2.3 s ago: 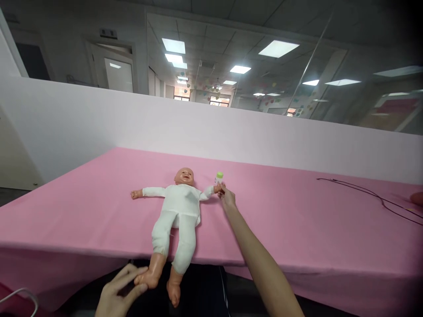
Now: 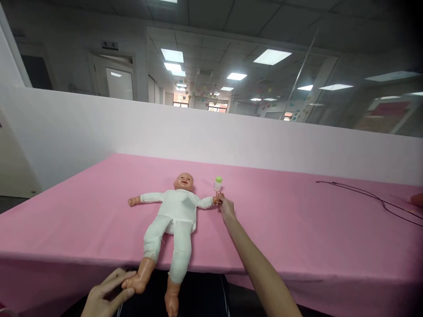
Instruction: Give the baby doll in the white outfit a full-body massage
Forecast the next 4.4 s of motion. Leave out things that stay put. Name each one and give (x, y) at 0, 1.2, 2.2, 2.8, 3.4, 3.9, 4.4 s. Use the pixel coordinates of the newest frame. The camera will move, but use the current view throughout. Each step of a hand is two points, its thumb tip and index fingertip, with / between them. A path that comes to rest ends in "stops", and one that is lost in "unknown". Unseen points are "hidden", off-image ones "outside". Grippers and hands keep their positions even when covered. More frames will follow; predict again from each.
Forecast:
right hand: (217, 188)/(218, 194) (180, 203)/(181, 209) (201, 190)/(202, 197) (194, 193)/(193, 200) (219, 187)/(221, 193) (210, 216)/(212, 216) (202, 298)/(199, 258)

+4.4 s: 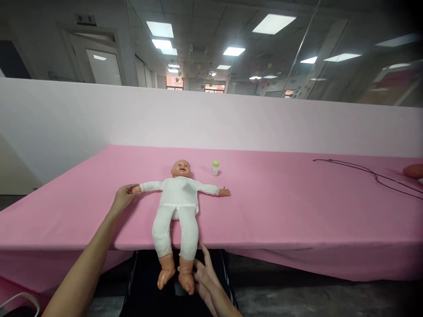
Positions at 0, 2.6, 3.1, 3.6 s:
right hand: (200, 273)/(198, 239) (194, 281)/(190, 250) (184, 197)/(185, 187) (192, 252)/(190, 230)

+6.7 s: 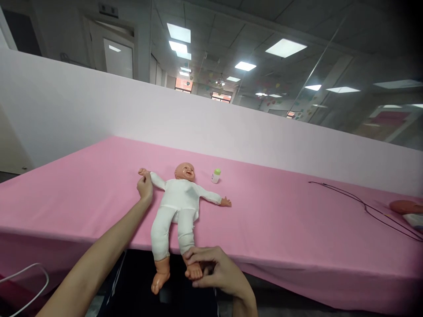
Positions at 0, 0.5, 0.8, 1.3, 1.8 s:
left hand: (151, 171)/(156, 179) (177, 187)/(175, 186) unknown
right hand: (192, 293)/(188, 266) (191, 218)/(191, 206) (201, 292)/(193, 266) (194, 218)/(195, 206) outside/(196, 287)

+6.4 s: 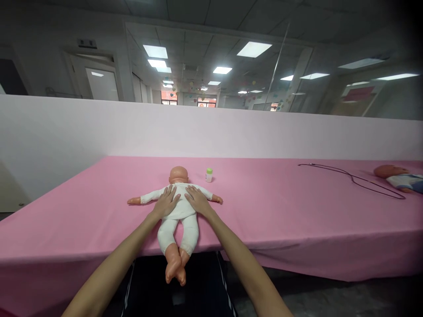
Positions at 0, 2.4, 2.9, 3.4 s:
baby doll in white outfit: (178, 208) (177, 198) (177, 198) (178, 205)
left hand: (179, 196)/(178, 189) (180, 148)/(193, 146) (181, 159)/(179, 168) (181, 187)/(177, 184)
right hand: (187, 195)/(185, 189) (184, 155)/(190, 141) (177, 165)/(176, 167) (183, 184)/(181, 188)

